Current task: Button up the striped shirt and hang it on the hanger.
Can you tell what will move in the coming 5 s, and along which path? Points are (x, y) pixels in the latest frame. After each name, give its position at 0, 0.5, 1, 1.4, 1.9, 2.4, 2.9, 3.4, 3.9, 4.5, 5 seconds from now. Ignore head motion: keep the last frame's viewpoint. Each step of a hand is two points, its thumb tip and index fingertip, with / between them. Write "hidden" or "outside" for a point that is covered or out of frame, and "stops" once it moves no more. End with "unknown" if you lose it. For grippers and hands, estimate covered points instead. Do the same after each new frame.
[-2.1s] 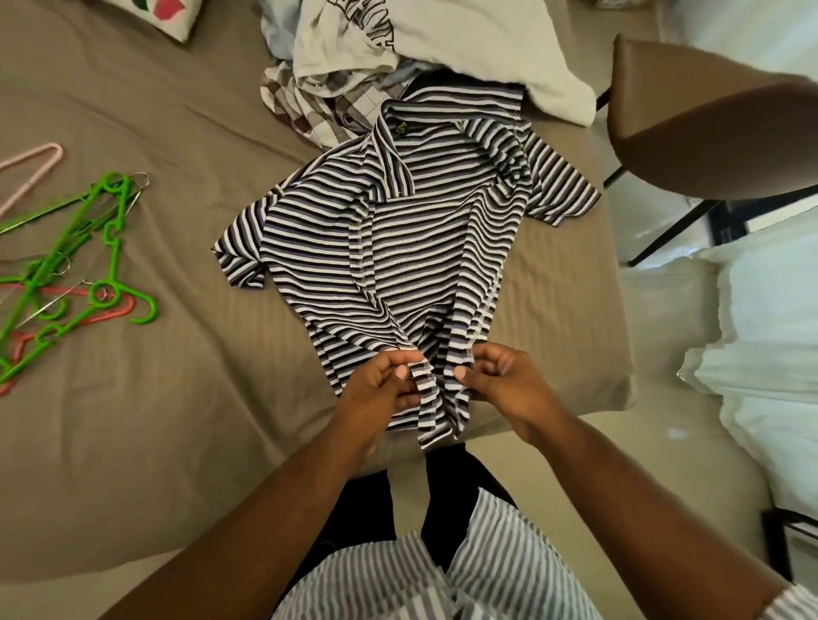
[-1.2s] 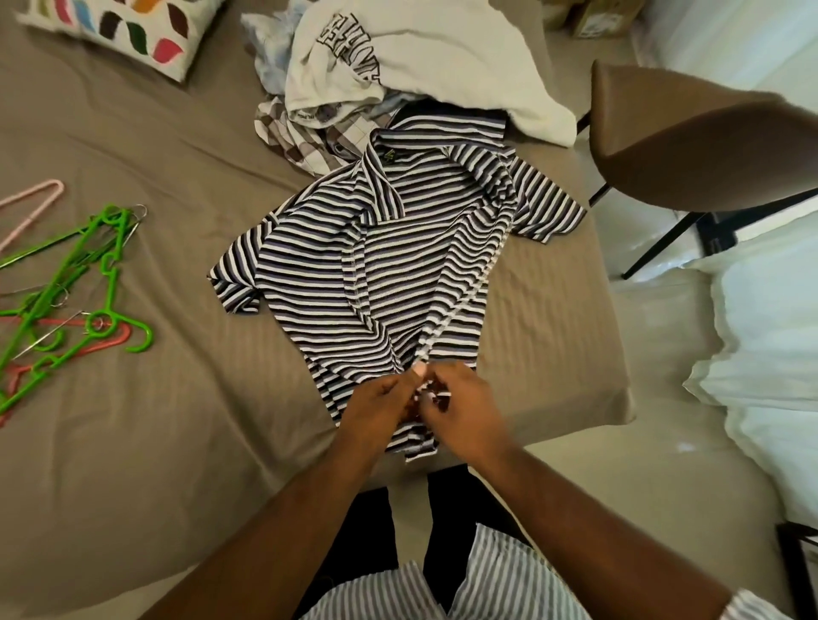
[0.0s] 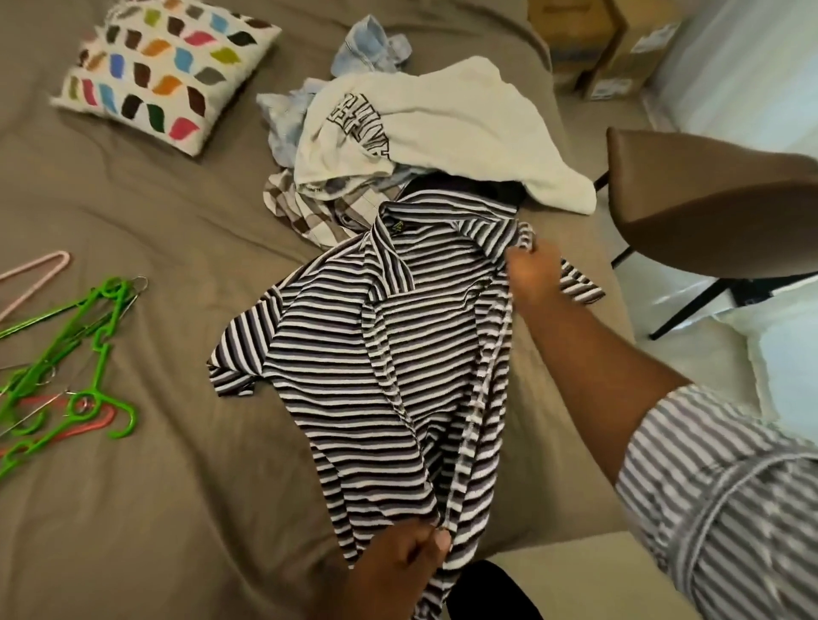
black and white striped shirt: (403, 364) (395, 371) (397, 384) (399, 391) (400, 394) (400, 385) (394, 404) (396, 402) (399, 402) (405, 397) (404, 391)
left hand: (448, 526)/(440, 558) (468, 539)/(441, 566) (456, 566)/(455, 575) (432, 569)/(446, 583) (429, 582)/(420, 564) (396, 588)/(398, 569) (407, 582)/(410, 569) (437, 555)/(423, 532) (442, 548)/(431, 527) (465, 532)/(454, 519) (445, 531)/(446, 513)
right hand: (504, 257)/(513, 246) (430, 369)/(440, 334) (454, 425)/(460, 409) (462, 418)/(463, 414) (438, 461)/(440, 427) (444, 548)/(453, 548) (486, 561)/(491, 563) (450, 553)/(455, 551) (449, 553)/(449, 548) (465, 542)/(465, 534) (454, 536)/(452, 534)

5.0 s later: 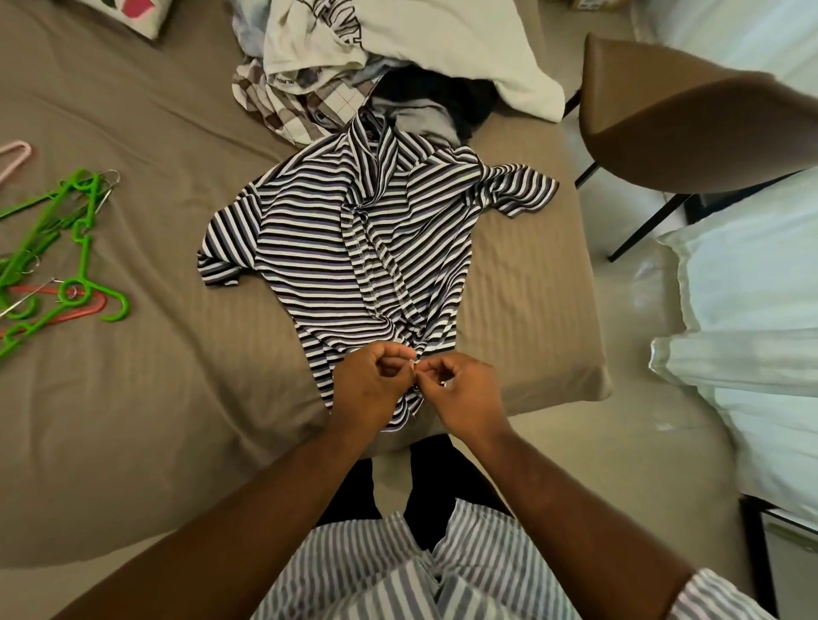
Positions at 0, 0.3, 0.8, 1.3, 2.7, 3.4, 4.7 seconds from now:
black and white striped shirt: (377, 258) (376, 260) (377, 264) (378, 261) (382, 258) (384, 267) (393, 264)
left hand: (411, 368)/(411, 356) (408, 368)/(414, 353) (417, 397)/(397, 374) (405, 369)/(409, 371) (411, 343)/(403, 345) (413, 338)/(415, 339) (433, 347)/(431, 352)
right hand: (417, 373)/(416, 370) (418, 369)/(413, 373) (422, 362)/(432, 380) (448, 366)/(446, 368) (423, 345)/(427, 345) (436, 340)/(429, 342) (453, 328)/(459, 328)

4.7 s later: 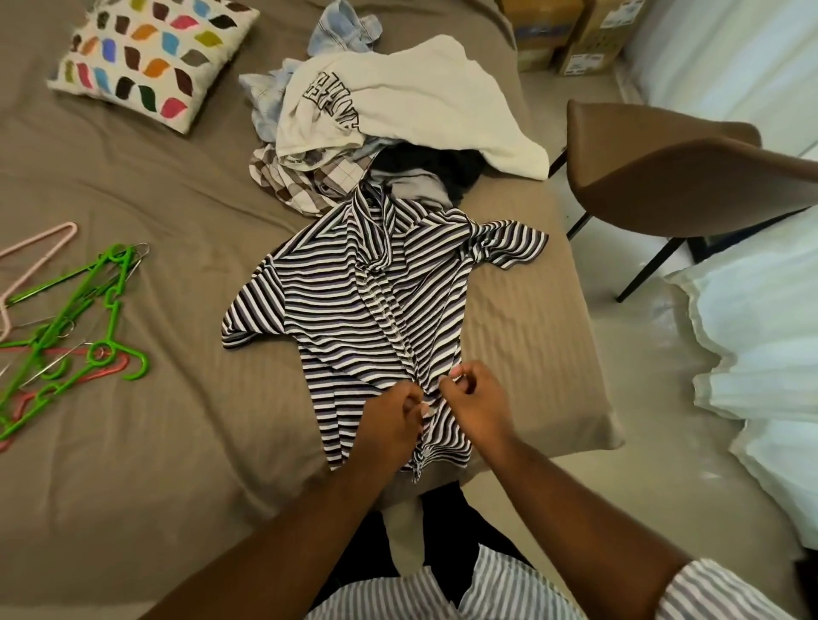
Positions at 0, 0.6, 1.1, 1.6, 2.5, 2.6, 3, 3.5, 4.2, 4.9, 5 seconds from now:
left hand: (425, 401)/(422, 406) (428, 414)/(426, 415) (406, 359)/(398, 361) (401, 362)/(410, 353) (395, 366)/(392, 367) (392, 367)/(390, 366) (386, 366)/(388, 364) (389, 365)/(390, 362) (394, 361)/(391, 357) (383, 366)/(375, 354) (387, 366)/(379, 356)
right hand: (444, 381)/(449, 381) (415, 367)/(424, 376) (421, 373)/(422, 377) (416, 356)/(416, 360) (405, 365)/(406, 364) (399, 367)/(400, 366) (401, 365)/(400, 364) (402, 367)/(402, 368) (400, 365)/(399, 364) (400, 356)/(398, 364) (403, 357)/(402, 364)

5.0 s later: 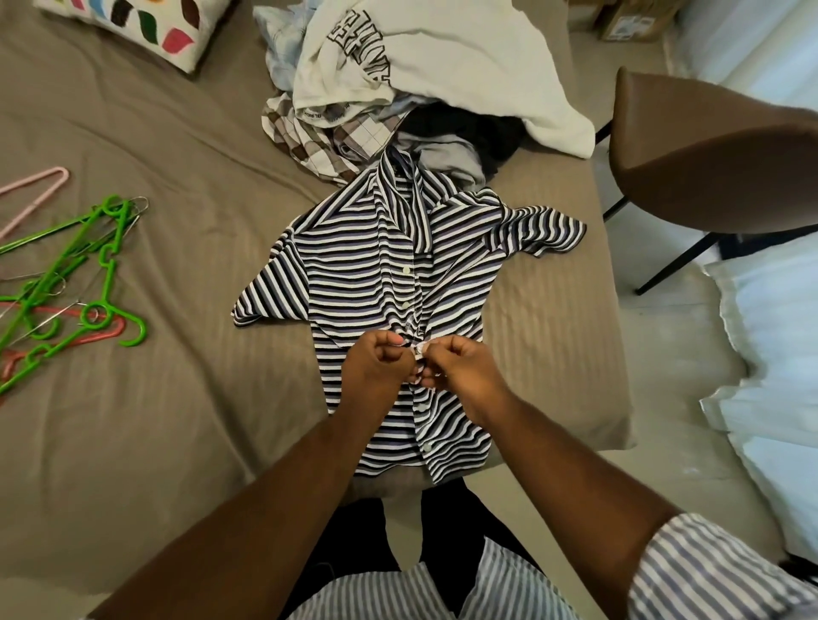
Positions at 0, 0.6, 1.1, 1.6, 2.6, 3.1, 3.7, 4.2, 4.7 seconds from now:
left hand: (409, 357)/(401, 345) (419, 349)/(411, 338) (404, 302)/(404, 295) (387, 283)/(390, 281) (394, 275)/(395, 267) (404, 267)/(401, 268) (394, 275)/(392, 266) (395, 285)/(392, 267) (409, 310)/(386, 278)
right hand: (426, 348)/(425, 355) (412, 312)/(419, 318) (410, 305)/(410, 318) (438, 291)/(436, 286) (415, 277)/(409, 275) (410, 281)/(414, 279) (404, 283)/(410, 282) (414, 286)/(407, 289) (413, 260)/(423, 285)

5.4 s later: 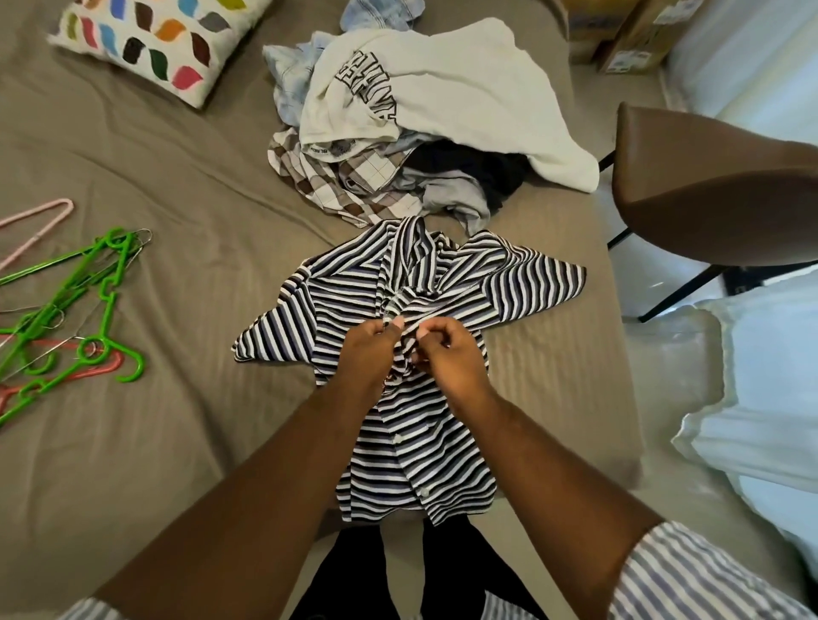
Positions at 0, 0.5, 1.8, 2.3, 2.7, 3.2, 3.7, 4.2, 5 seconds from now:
black and white striped shirt: (406, 360) (404, 364) (417, 362) (415, 363) (419, 364) (415, 372) (407, 380) stops
left hand: (403, 320)/(405, 330) (405, 329)/(416, 326) (407, 336)/(393, 339) (409, 326)/(401, 323) (426, 324)/(410, 317) (410, 334)/(410, 321) (403, 354)/(405, 345) (404, 358)/(400, 349) (398, 359)/(404, 357)
right hand: (414, 332)/(415, 331) (396, 333)/(409, 334) (436, 342)/(450, 329) (451, 343)/(457, 347) (454, 321)/(450, 320) (438, 330)/(449, 312) (418, 353)/(418, 341) (419, 352)/(416, 346) (406, 375)/(411, 365)

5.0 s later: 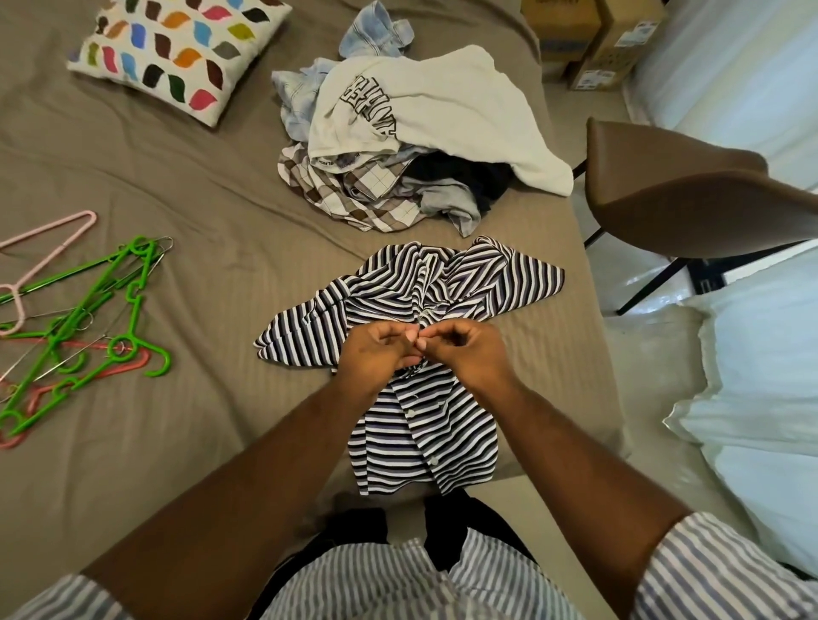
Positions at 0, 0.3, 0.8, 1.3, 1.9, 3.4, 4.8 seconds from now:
black and white striped shirt: (418, 354) (419, 353) (421, 352) (421, 353) (422, 354) (426, 361) (433, 363)
left hand: (412, 336)/(417, 335) (423, 336)/(420, 334) (415, 330)/(413, 328) (414, 328)/(408, 319) (425, 345)/(430, 326) (436, 337)/(431, 314) (446, 368)/(441, 375)
right hand: (420, 347)/(424, 339) (427, 348)/(442, 332) (434, 339)/(430, 329) (432, 334)/(430, 334) (441, 334)/(437, 338) (448, 321)/(448, 328) (470, 372)/(471, 349)

